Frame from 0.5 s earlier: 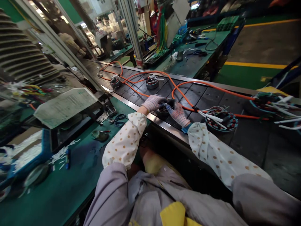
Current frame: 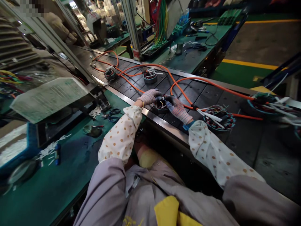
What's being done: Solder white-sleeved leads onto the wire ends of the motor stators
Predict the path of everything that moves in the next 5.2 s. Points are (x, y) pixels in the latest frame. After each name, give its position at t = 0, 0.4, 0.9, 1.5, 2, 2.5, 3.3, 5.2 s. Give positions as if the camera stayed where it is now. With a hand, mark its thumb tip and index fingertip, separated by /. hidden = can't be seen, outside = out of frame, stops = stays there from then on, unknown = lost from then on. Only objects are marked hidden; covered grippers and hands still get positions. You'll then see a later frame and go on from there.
motor stator with white-sleeved leads and orange cable: (161, 104) (163, 105) (166, 107) (169, 108) (171, 109) (172, 111) (176, 114) (183, 111)
left hand: (161, 98)/(162, 99) (162, 100)/(164, 99) (164, 101)/(165, 101) (166, 103)/(167, 102) (168, 104)/(167, 104) (176, 104)/(175, 103) (178, 109)/(174, 108) (184, 98)/(184, 98)
right hand: (165, 102)/(163, 100) (164, 103)/(165, 101) (166, 99)/(167, 102) (168, 101)/(168, 104) (168, 103)/(171, 105) (178, 104)/(176, 105) (182, 110)/(180, 110) (205, 99)/(196, 99)

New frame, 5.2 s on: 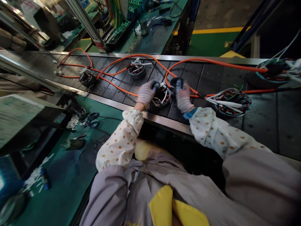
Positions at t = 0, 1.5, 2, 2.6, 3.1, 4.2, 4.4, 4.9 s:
motor stator with white-sleeved leads and orange cable: (161, 97) (162, 101) (165, 100) (167, 101) (172, 101) (180, 100) (180, 100) (182, 104)
left hand: (157, 84)/(158, 84) (146, 104)/(148, 102) (154, 112)/(156, 112) (154, 117)/(156, 117) (148, 124)/(150, 125) (172, 103)/(175, 101) (172, 104)/(174, 102) (153, 118)/(154, 118)
right hand: (176, 80)/(169, 82) (172, 102)/(172, 96) (174, 99)/(174, 99) (176, 103)/(175, 100) (166, 107)/(166, 99) (178, 104)/(179, 101) (179, 104)/(179, 102) (190, 95)/(188, 94)

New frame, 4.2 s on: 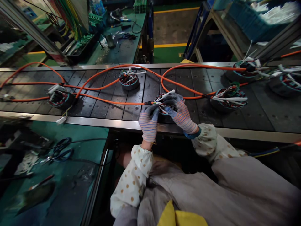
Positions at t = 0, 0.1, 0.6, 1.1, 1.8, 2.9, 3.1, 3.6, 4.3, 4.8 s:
motor stator with white-sleeved leads and orange cable: (165, 104) (165, 104) (166, 108) (165, 95) hidden hidden hidden hidden hidden hidden
left hand: (157, 108)/(159, 106) (156, 109)/(158, 107) (141, 128)/(142, 127) (128, 151)/(129, 148) outside outside outside outside outside outside
right hand: (162, 108)/(162, 106) (163, 107)/(163, 106) (170, 98)/(167, 97) unknown

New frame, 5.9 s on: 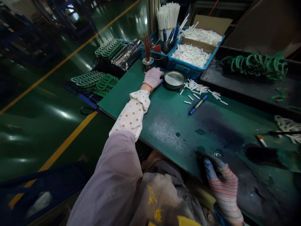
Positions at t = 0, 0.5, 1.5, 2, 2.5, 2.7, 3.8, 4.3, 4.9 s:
left hand: (164, 80)/(164, 78) (156, 71)/(155, 72) (157, 76)/(154, 73) (153, 71)/(151, 71) unknown
right hand: (205, 163)/(204, 157) (205, 162)/(204, 159) (205, 162)/(204, 158) (205, 162)/(203, 157) (201, 154)/(196, 146) (221, 146)/(216, 131) (215, 147)/(211, 138) (213, 148)/(210, 139) (212, 146)/(210, 137)

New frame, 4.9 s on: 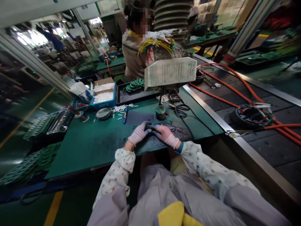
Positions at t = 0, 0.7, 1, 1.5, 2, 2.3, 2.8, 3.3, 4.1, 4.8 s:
short thin wire piece: hidden (154, 127) (155, 128) (154, 128) (159, 130) (157, 123) (159, 123) (148, 120) (150, 124) (152, 126)
left hand: (151, 130)/(151, 125) (152, 128)/(153, 126) (153, 128)/(154, 128) (153, 129)/(152, 130) (155, 132)/(158, 131) (156, 125)/(155, 126) (158, 127)/(158, 126) (145, 122)/(145, 121) (146, 126)/(146, 128) (152, 129)/(152, 130)
right hand: (153, 132)/(148, 128) (156, 128)/(155, 127) (157, 128)/(155, 126) (158, 133)/(154, 129) (157, 130)/(163, 133) (160, 128)/(156, 123) (162, 131)/(160, 125) (154, 127)/(155, 127) (156, 127)/(154, 124) (157, 128)/(157, 128)

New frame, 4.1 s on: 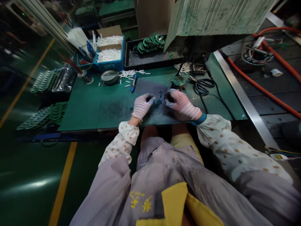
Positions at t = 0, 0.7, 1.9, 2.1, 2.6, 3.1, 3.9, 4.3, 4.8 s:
short thin wire piece: (161, 95) (162, 99) (164, 103) (160, 99) (153, 102) hidden hidden hidden hidden
left hand: (155, 98)/(154, 100) (161, 102)/(160, 103) (162, 105)/(163, 104) (158, 101)/(157, 102) (148, 104)/(149, 103) (140, 96)/(140, 98) (125, 79)/(129, 82) (79, 75)/(86, 84) (12, 67)/(22, 78)
right hand: (165, 100)/(164, 97) (167, 101)/(166, 101) (165, 100)/(169, 109) (161, 107)/(161, 102) (156, 100)/(157, 106) (159, 98)/(159, 95) (135, 85)/(133, 83) (93, 74)/(100, 82) (46, 72)/(63, 80)

